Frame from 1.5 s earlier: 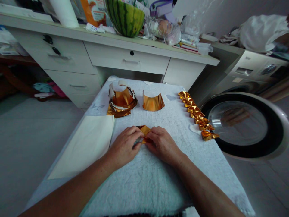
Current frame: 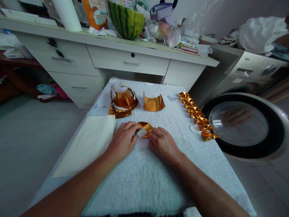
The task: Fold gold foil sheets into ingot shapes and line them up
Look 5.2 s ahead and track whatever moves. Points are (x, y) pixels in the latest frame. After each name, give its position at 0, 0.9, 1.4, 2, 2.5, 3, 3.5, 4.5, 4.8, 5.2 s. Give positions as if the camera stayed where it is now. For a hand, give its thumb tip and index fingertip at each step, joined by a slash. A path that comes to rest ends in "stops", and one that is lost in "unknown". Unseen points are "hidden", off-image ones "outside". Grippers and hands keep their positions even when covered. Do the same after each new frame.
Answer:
left hand: (135, 134)/(142, 130) (137, 136)/(141, 137) (140, 137)/(141, 141) (142, 138)/(144, 138) (141, 136)/(140, 137) (140, 134)/(137, 136) (140, 134)/(136, 136) (139, 136)/(145, 138) (140, 136)/(143, 137) (135, 136)/(139, 136)
right hand: (150, 138)/(148, 140) (154, 136)/(151, 138) (155, 137)/(151, 139) (154, 137)/(151, 139) (154, 136)/(154, 139) (154, 134)/(155, 140) (155, 134)/(157, 139) (157, 136)/(152, 138) (149, 135)/(151, 137) (142, 135)/(150, 135)

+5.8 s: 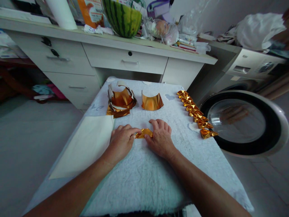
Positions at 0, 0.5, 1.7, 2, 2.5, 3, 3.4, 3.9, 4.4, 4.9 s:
left hand: (133, 134)/(141, 132) (133, 135)/(141, 133) (135, 139)/(142, 132) (136, 138)/(141, 133) (138, 138)/(142, 133) (140, 137)/(143, 132) (140, 136)/(143, 130) (139, 135)/(144, 131) (137, 134)/(140, 128) (136, 132)/(140, 128)
right hand: (146, 135)/(149, 122) (155, 134)/(156, 118) (152, 137)/(153, 136) (152, 138)/(153, 136) (151, 139)/(149, 134) (153, 138)/(149, 132) (154, 136)/(151, 132) (154, 134)/(153, 133) (152, 132)/(151, 132) (150, 134)/(149, 134)

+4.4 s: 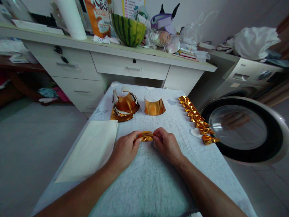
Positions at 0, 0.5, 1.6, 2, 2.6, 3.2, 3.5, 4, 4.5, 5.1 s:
gold foil ingot: (147, 136) (145, 139) (146, 140) (148, 140) (146, 138) (148, 136) (157, 131) (179, 114) (186, 93) (183, 92)
left hand: (140, 139)/(143, 133) (139, 137)/(142, 132) (139, 140)/(144, 136) (139, 141)/(145, 136) (139, 138)/(144, 134) (141, 137)/(145, 131) (145, 141)/(144, 127) (142, 144)/(146, 131) (142, 145)/(147, 132) (142, 146)/(147, 134)
right hand: (155, 137)/(154, 137) (153, 139)/(151, 139) (154, 138)/(153, 140) (155, 137)/(154, 140) (154, 137)/(153, 137) (157, 136)/(154, 137) (165, 129)/(165, 130) (188, 114)/(186, 114) (194, 95)/(192, 93) (190, 94)/(189, 93)

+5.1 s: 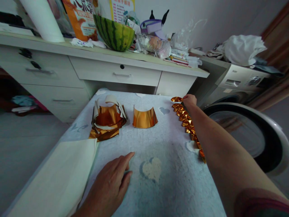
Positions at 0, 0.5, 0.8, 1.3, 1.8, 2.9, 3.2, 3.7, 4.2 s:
left hand: (129, 171)/(135, 154) (129, 171)/(135, 156) (129, 171)/(136, 157) (129, 172)/(136, 162) (130, 172)/(137, 166) (131, 171)/(137, 166) (131, 172)/(138, 165) (131, 172)/(138, 165) (130, 170)/(137, 161)
right hand: (184, 101)/(183, 100) (183, 102)/(182, 101) (183, 103)/(181, 101) (178, 101)/(177, 98) (156, 125)/(153, 122) (157, 121)/(156, 123) (159, 120)/(157, 123) (164, 120)/(162, 120) (165, 121)/(164, 121)

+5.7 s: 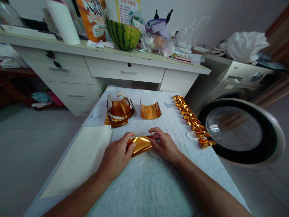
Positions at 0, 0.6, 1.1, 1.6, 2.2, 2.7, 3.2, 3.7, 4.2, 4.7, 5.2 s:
left hand: (132, 143)/(134, 136) (130, 144)/(132, 136) (130, 143)/(132, 138) (129, 144)/(132, 140) (133, 145)/(135, 145) (135, 139)/(133, 136) (132, 136)/(132, 139) (135, 137)/(133, 136) (135, 139)/(134, 143) (134, 138)/(134, 141) (132, 137)/(135, 138)
right hand: (151, 140)/(148, 134) (149, 142)/(146, 135) (149, 142)/(145, 136) (149, 142)/(146, 134) (149, 143)/(146, 134) (150, 137)/(151, 139) (147, 137)/(149, 139) (147, 135)/(153, 141) (148, 138)/(150, 140) stops

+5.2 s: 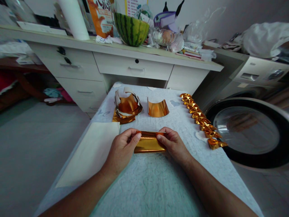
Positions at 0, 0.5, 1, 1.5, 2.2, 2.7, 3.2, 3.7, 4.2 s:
left hand: (141, 134)/(143, 135) (141, 134)/(142, 134) (140, 133)/(141, 137) (140, 134)/(141, 137) (139, 142)/(140, 145) (140, 142)/(144, 144) (144, 147)/(145, 147) (142, 155)/(145, 147) (138, 157)/(145, 147)
right hand: (158, 136)/(160, 139) (158, 136)/(160, 139) (157, 136)/(159, 139) (157, 136)/(159, 139) (159, 138)/(158, 132) (158, 138)/(155, 137) (153, 143)/(152, 143) (144, 152)/(152, 144) (144, 154)/(152, 142)

